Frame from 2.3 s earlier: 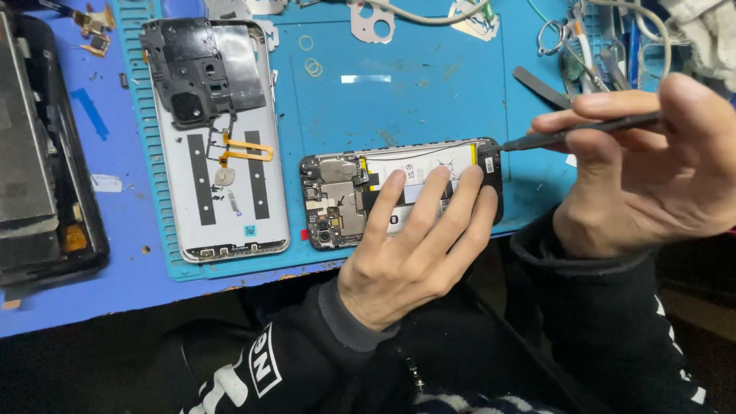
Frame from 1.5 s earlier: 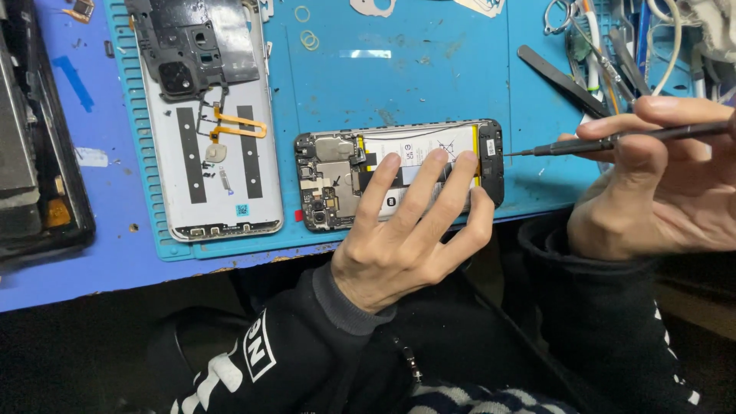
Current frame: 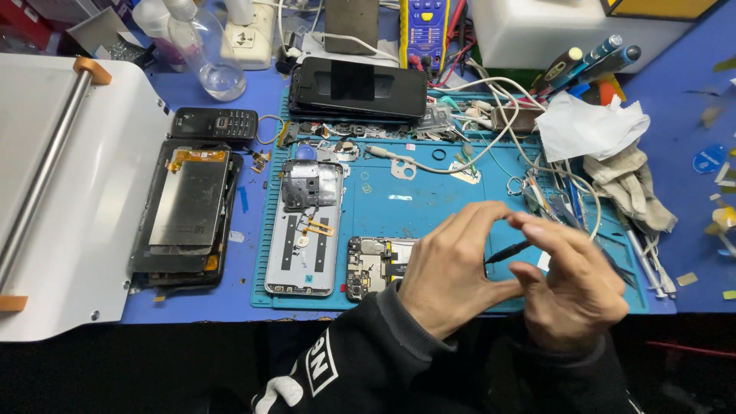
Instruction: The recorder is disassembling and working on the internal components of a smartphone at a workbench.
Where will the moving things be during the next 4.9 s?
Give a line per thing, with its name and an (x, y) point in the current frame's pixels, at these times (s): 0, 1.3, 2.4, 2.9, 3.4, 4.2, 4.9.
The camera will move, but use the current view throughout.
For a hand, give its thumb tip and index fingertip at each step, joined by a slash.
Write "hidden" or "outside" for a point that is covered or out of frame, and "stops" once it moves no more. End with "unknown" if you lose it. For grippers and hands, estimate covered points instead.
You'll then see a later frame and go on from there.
slim black precision screwdriver: (520, 246) (525, 258) (548, 252) (538, 250) (544, 252) (560, 268) (549, 265)
left hand: (532, 274)/(510, 212) (474, 318)/(481, 296) (466, 324)/(474, 312) (463, 326)/(467, 318) (462, 328)/(469, 318) (464, 328)/(471, 317) (442, 315)/(452, 301)
right hand: (511, 254)/(532, 222) (526, 248)/(545, 233) (571, 250)/(591, 223) (574, 254)/(575, 225) (576, 270)/(591, 233) (567, 266)/(587, 249) (554, 276)/(597, 243)

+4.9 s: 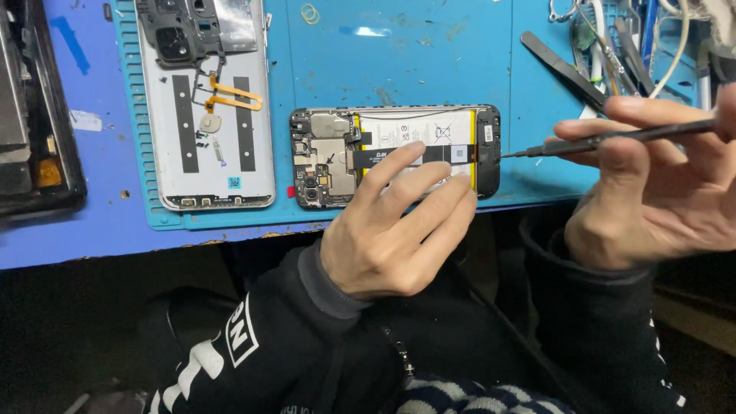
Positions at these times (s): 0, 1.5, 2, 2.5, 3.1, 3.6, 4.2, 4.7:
slim black precision screwdriver: (615, 139) (624, 170) (610, 183) (586, 188) (597, 191) (598, 203) (599, 220) (607, 184)
opened smartphone with exposed battery: (396, 155) (396, 155) (396, 155) (396, 155) (396, 155) (396, 155) (433, 154) (430, 129)
left hand: (445, 210)/(463, 192) (448, 212)/(463, 197) (447, 215)/(462, 198) (442, 214)/(460, 199) (507, 217)/(544, 177) (518, 223)/(547, 175) (459, 211)/(483, 108) (464, 178)/(486, 57)
right hand: (620, 157)/(716, 107) (631, 168)/(683, 143) (616, 187)/(696, 154) (586, 217)/(626, 157) (569, 177)/(633, 167) (594, 186)/(641, 186) (601, 208)/(647, 184) (588, 180)/(660, 137)

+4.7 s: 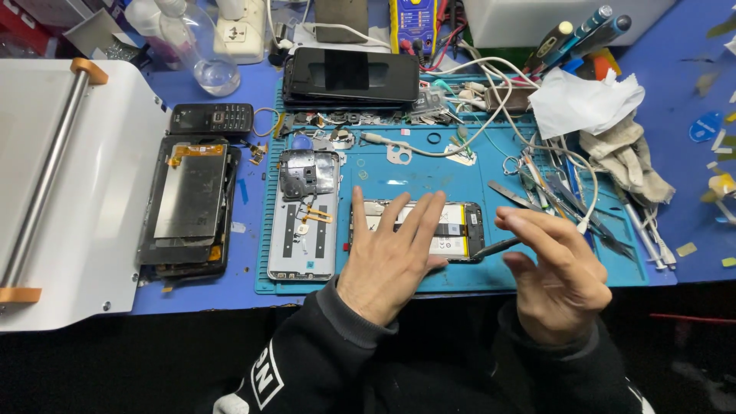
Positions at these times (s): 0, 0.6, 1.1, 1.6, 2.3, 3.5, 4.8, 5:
slim black precision screwdriver: (508, 244) (490, 243) (501, 246) (505, 236) (504, 243) (508, 237) (526, 225) (526, 225)
left hand: (447, 264)/(439, 192) (447, 262)/(432, 197) (447, 283)/(458, 257) (458, 301)/(464, 255) (458, 304)/(463, 256) (456, 294)/(461, 256) (452, 296)/(462, 258) (453, 301)/(463, 261)
right hand: (503, 246)/(515, 214) (506, 233)/(501, 210) (507, 235)/(530, 218) (526, 228)/(531, 210) (516, 229)/(531, 208) (517, 225)/(544, 208) (602, 206)/(604, 194) (609, 183)/(614, 171)

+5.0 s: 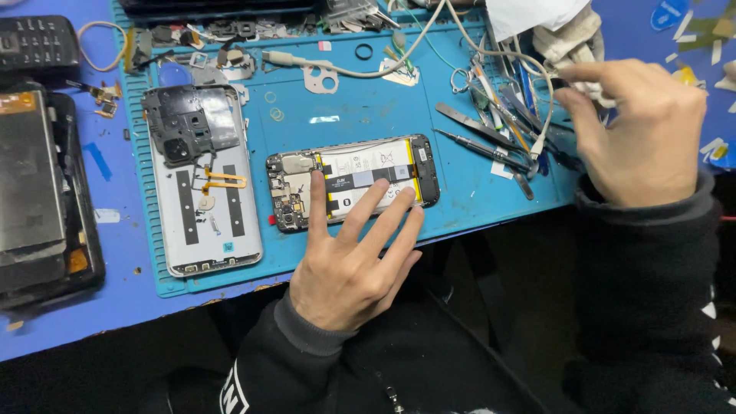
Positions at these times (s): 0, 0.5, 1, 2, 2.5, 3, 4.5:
thick dark and cream screwdriver with gold collar: hidden outside outside hidden hidden (651, 5) (497, 200)
left hand: (410, 257)/(416, 212) (419, 266)/(417, 221) (415, 268)/(413, 224) (420, 266)/(418, 223) (419, 270)/(417, 226) (419, 266)/(414, 221) (401, 244)/(407, 214)
right hand: (567, 96)/(574, 80) outside outside outside outside outside (465, 200)/(486, 189)

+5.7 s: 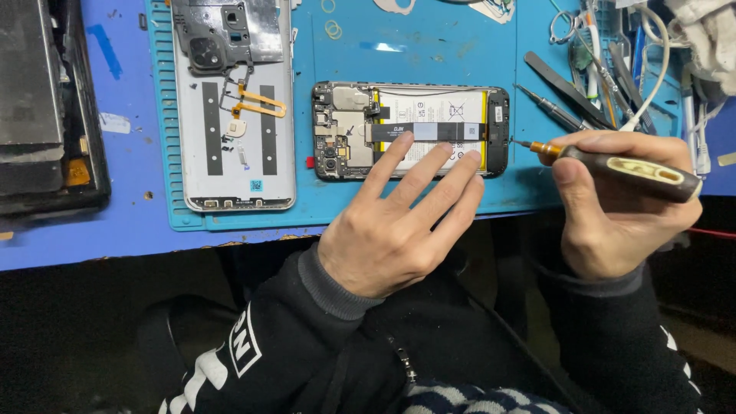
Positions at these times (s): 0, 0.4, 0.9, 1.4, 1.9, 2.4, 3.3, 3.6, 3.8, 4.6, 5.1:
thick dark and cream screwdriver with gold collar: (609, 167) (592, 159) (600, 139) (614, 135) (605, 137) (640, 123) (605, 116) (602, 110) (600, 111) (593, 118) (617, 114)
right hand: (561, 155)/(597, 143) (538, 152)/(571, 139) (548, 131)/(582, 121) (566, 122)/(601, 117) (557, 128)/(588, 120) (592, 115)/(630, 105) (553, 107)/(590, 99) (553, 102)/(585, 94) (550, 104)/(584, 90) (540, 113)/(574, 101) (568, 103)/(605, 95)

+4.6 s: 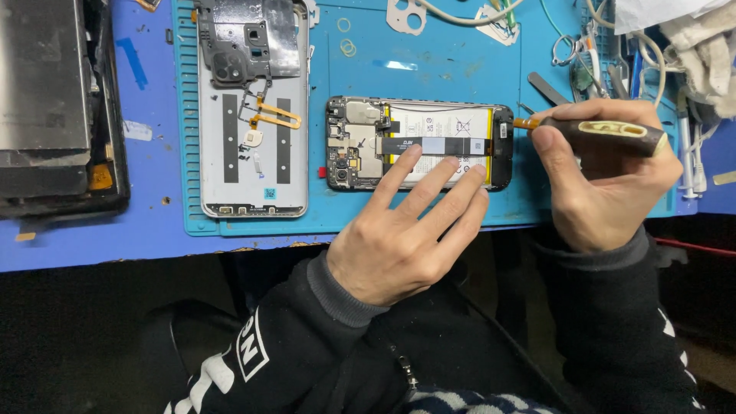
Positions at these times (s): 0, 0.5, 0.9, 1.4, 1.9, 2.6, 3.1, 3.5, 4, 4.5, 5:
thick dark and cream screwdriver with gold collar: (589, 132) (611, 130) (622, 124) (589, 162) (643, 153) (662, 147) (644, 134) (664, 151) (656, 167) (659, 156) (727, 156)
left hand: (462, 226)/(475, 193) (463, 227)/(477, 194) (470, 207)/(462, 185) (487, 177)/(479, 178) (239, 152)/(238, 135) (240, 145)/(227, 126) (226, 168)/(208, 136) (285, 93)/(283, 100) (288, 92)/(284, 93) (231, 120)/(201, 102) (261, 179)/(255, 151)
right hand: (540, 127)/(571, 116) (565, 119)/(600, 111) (576, 116)/(607, 107) (545, 158)/(572, 149) (596, 146)/(624, 146) (662, 162)/(664, 140) (659, 154)/(626, 153) (638, 161)/(648, 143) (617, 156)/(652, 141) (617, 146)/(649, 140) (678, 149)/outside

